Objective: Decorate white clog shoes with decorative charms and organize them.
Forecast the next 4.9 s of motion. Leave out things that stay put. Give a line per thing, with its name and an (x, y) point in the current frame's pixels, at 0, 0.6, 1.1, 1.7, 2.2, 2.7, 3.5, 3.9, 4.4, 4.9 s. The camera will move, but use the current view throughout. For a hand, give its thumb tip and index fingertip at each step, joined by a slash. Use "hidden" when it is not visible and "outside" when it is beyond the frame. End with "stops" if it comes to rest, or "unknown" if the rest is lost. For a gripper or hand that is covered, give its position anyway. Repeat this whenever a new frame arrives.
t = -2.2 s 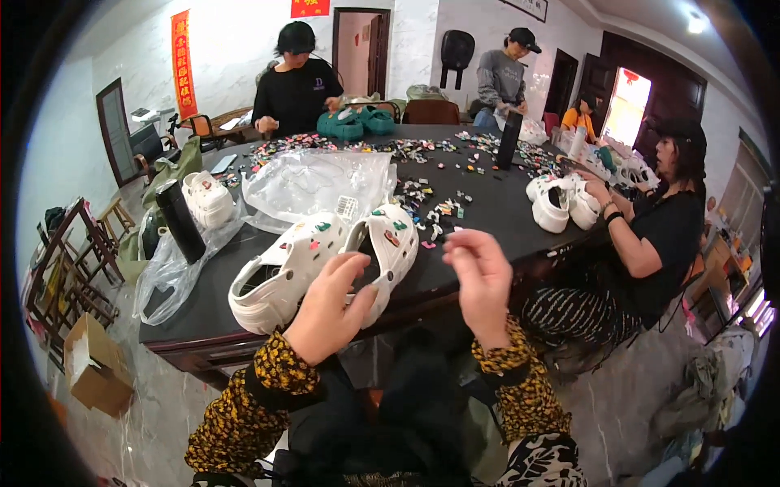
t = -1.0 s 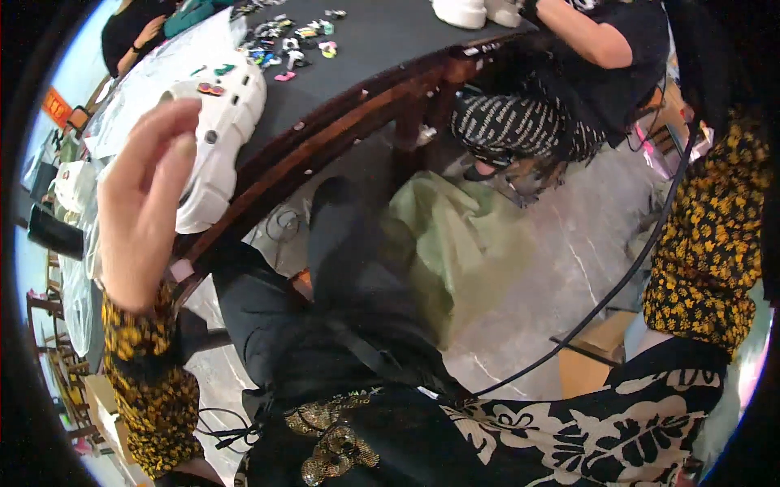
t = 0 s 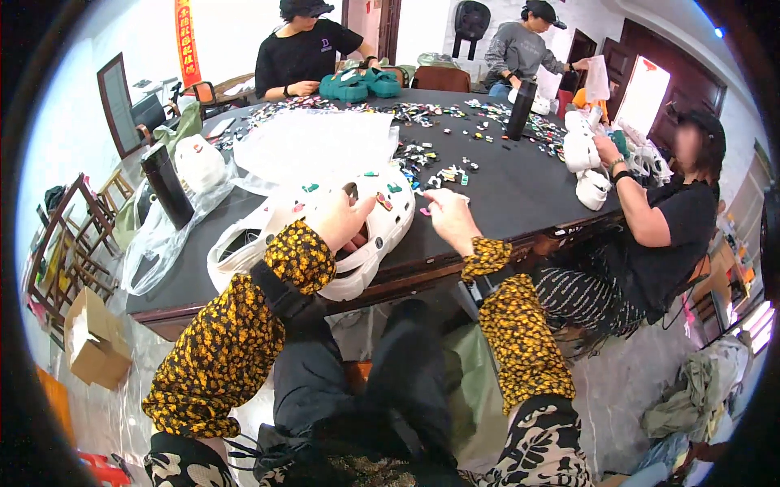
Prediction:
white clog with green charms: (372, 231) (377, 221) (346, 276) (345, 278) (336, 280) stops
small pink charm: (425, 211) hidden hidden (434, 225) (375, 263) (363, 275) (358, 273) (356, 275) (359, 276) (362, 278)
left hand: (374, 199)/(361, 213) (370, 202)/(355, 200) (348, 282)/(356, 291) (342, 267)/(360, 260) (338, 280)/(359, 273) (356, 284)/(365, 274) (351, 284)/(356, 271) (351, 285)/(357, 272) (356, 290)/(359, 272) (362, 293)/(366, 281)
right hand: (433, 203)/(425, 194) (426, 223)/(423, 221) (435, 233)/(431, 228) (439, 222)/(431, 214) (386, 259)/(388, 254) (367, 272)/(372, 265) (364, 287)/(361, 269) (363, 288)/(358, 273) (366, 291)/(361, 275) (371, 303)/(365, 275)

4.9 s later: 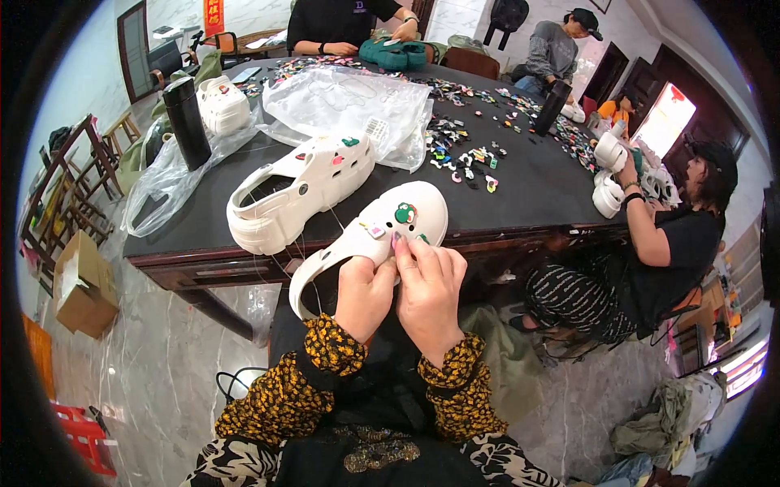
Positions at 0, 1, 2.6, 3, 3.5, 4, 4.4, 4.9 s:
lime green, brown and pink charm: (491, 184) (491, 184) hidden (402, 240) (404, 231) (415, 228) (415, 228) (428, 225)
right hand: (402, 268)/(402, 239) (505, 185)/(501, 173) (408, 238)/(414, 218) (410, 247)/(403, 224) (417, 235)/(413, 227) (426, 235)/(427, 225) (425, 238)/(425, 226) (436, 233)/(437, 223)

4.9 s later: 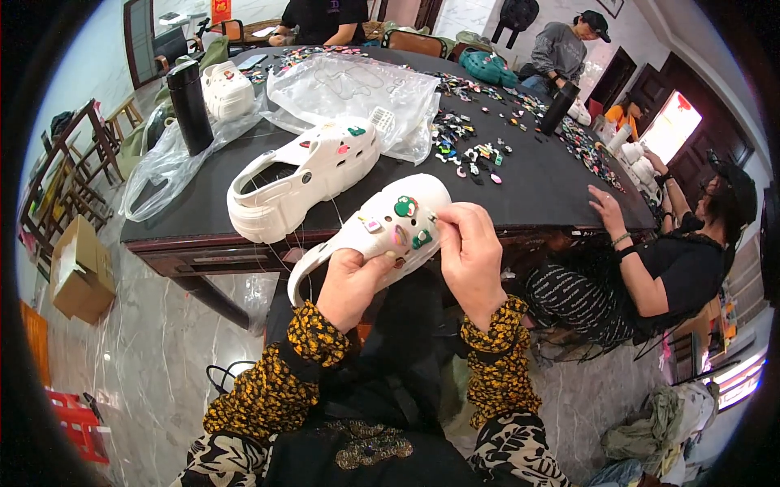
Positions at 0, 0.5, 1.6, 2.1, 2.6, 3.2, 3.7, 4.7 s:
lime green, brown and pink charm: (433, 218) (412, 221) (413, 219) (415, 224) (409, 221) (406, 217) (411, 217) (401, 229)
left hand: (393, 256)/(401, 236) (385, 242)/(399, 236) (395, 246)/(406, 236) (390, 249)/(402, 236) (391, 245)/(404, 238) (392, 239)/(402, 227) (384, 244)/(397, 232) (382, 241)/(393, 232)
right hand: (440, 227)/(442, 217) (422, 236)/(422, 223) (428, 241)/(421, 224) (434, 243)/(426, 229) (429, 244)/(419, 225) (426, 241)/(413, 223) (423, 234)/(423, 219) (425, 247)/(412, 230)

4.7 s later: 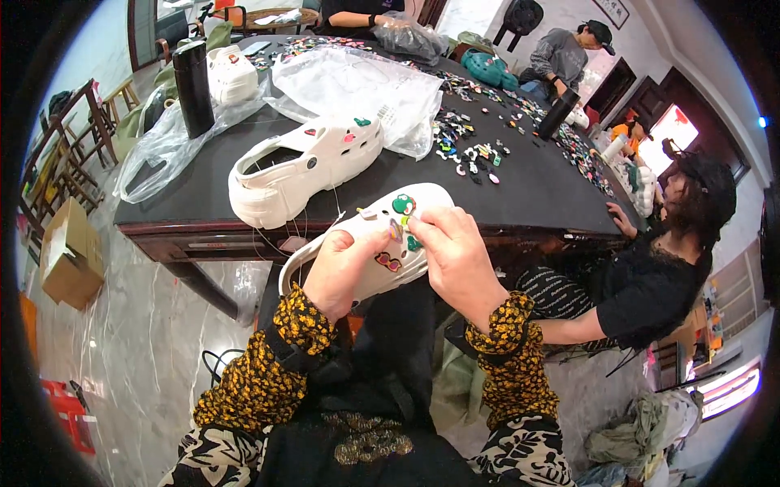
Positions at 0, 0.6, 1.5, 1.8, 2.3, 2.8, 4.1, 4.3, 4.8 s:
white clog with green charms: (372, 243) (378, 241) (373, 238) (369, 241) (404, 208) (420, 185) (394, 207) stops
small pink charm: (395, 229) (406, 231) (393, 227) (391, 230) (432, 179) (446, 148) (435, 143) (435, 143) hidden
lime green, brown and pink charm: (405, 222) (415, 221) (411, 215) (415, 219) (448, 149) (442, 134) (419, 95) (414, 101) (350, 110)
left hand: (387, 232)/(397, 225) (396, 239)/(409, 231) (379, 235)/(392, 221) (378, 237)/(393, 222) (419, 187)/(426, 178) (437, 174)/(439, 169) (316, 205)/(313, 174) (308, 205)/(306, 168) (317, 211)/(310, 172)
right hand: (428, 241)/(417, 224) (429, 253)/(417, 225) (429, 223)/(425, 210) (433, 217)/(431, 209) (459, 150)/(455, 147) (451, 132)/(446, 130) (433, 95)/(431, 89) (428, 100)/(426, 93) (365, 103)/(363, 102)

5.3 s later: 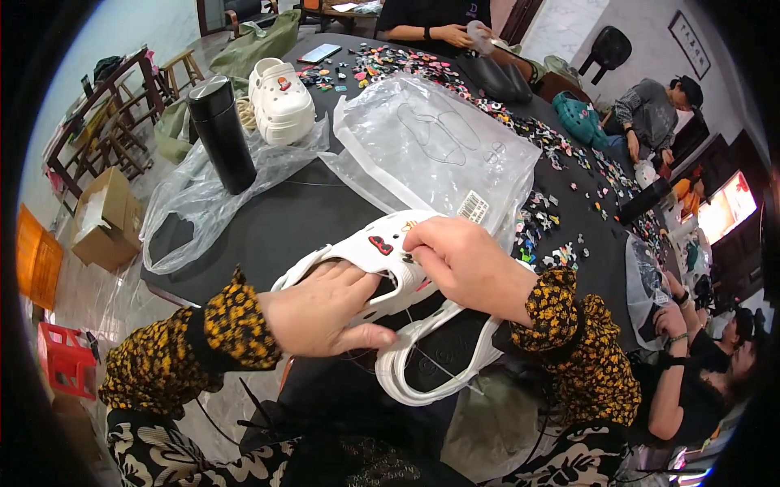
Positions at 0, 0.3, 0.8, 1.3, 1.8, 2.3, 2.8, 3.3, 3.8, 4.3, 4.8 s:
white clog with red sunglasses charm: (366, 265) (372, 262) (379, 264) (380, 269) (379, 271) (378, 273) (377, 275) (377, 270) (392, 278) (403, 266) (400, 262)
lime green, brown and pink charm: (408, 257) (411, 246) (425, 241) (427, 257) (429, 257) (427, 261) (423, 265) (420, 254) (430, 279) stops
left hand: (388, 344)/(380, 280) (419, 273)/(401, 287) (408, 278)/(413, 275) (411, 293)/(417, 286) (416, 300)/(425, 291) (418, 301)/(425, 296) (419, 305)/(422, 308) (417, 298)/(422, 300) (410, 328)/(421, 314) stops
right hand: (418, 252)/(412, 245) (428, 248)/(421, 241) (446, 237)/(441, 231) (444, 257)/(438, 249) (447, 262)/(442, 254) (451, 273)/(441, 262) (457, 285)/(433, 277) (458, 276)/(429, 266) (519, 281)/(502, 265) (538, 293)/(530, 275) (515, 287)/(512, 269)

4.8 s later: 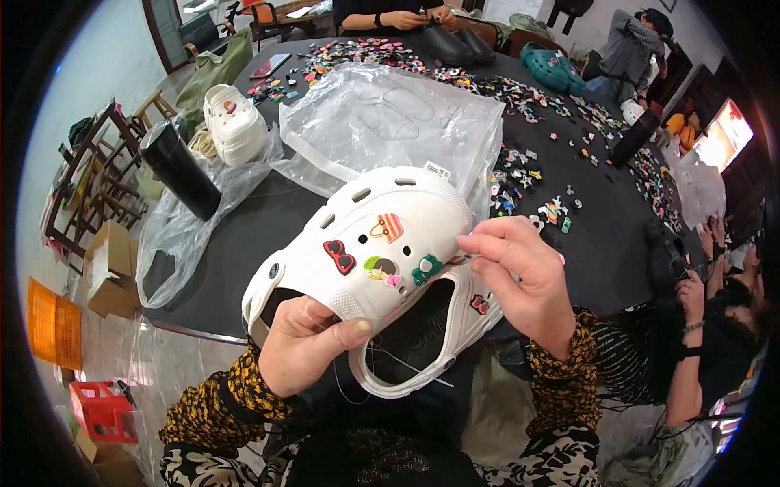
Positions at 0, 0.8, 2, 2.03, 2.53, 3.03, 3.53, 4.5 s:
white clog with red sunglasses charm: (356, 257) (375, 237) (366, 257) stops
lime green, brown and pink charm: (383, 272) (401, 220) stops
left hand: (365, 327)/(378, 304) (362, 268)/(369, 263) (300, 216)/(312, 218) (296, 213)/(308, 217) (304, 196)/(316, 206) (302, 197)/(316, 206) (291, 197)/(304, 206) (283, 197)/(296, 206)
right hand: (480, 263)/(469, 245) (521, 275)/(517, 261) (512, 272)/(513, 259) (512, 271)/(513, 259) (593, 281)/(590, 259) (500, 306)/(490, 269) (468, 282)/(466, 228) (420, 282)/(395, 262)

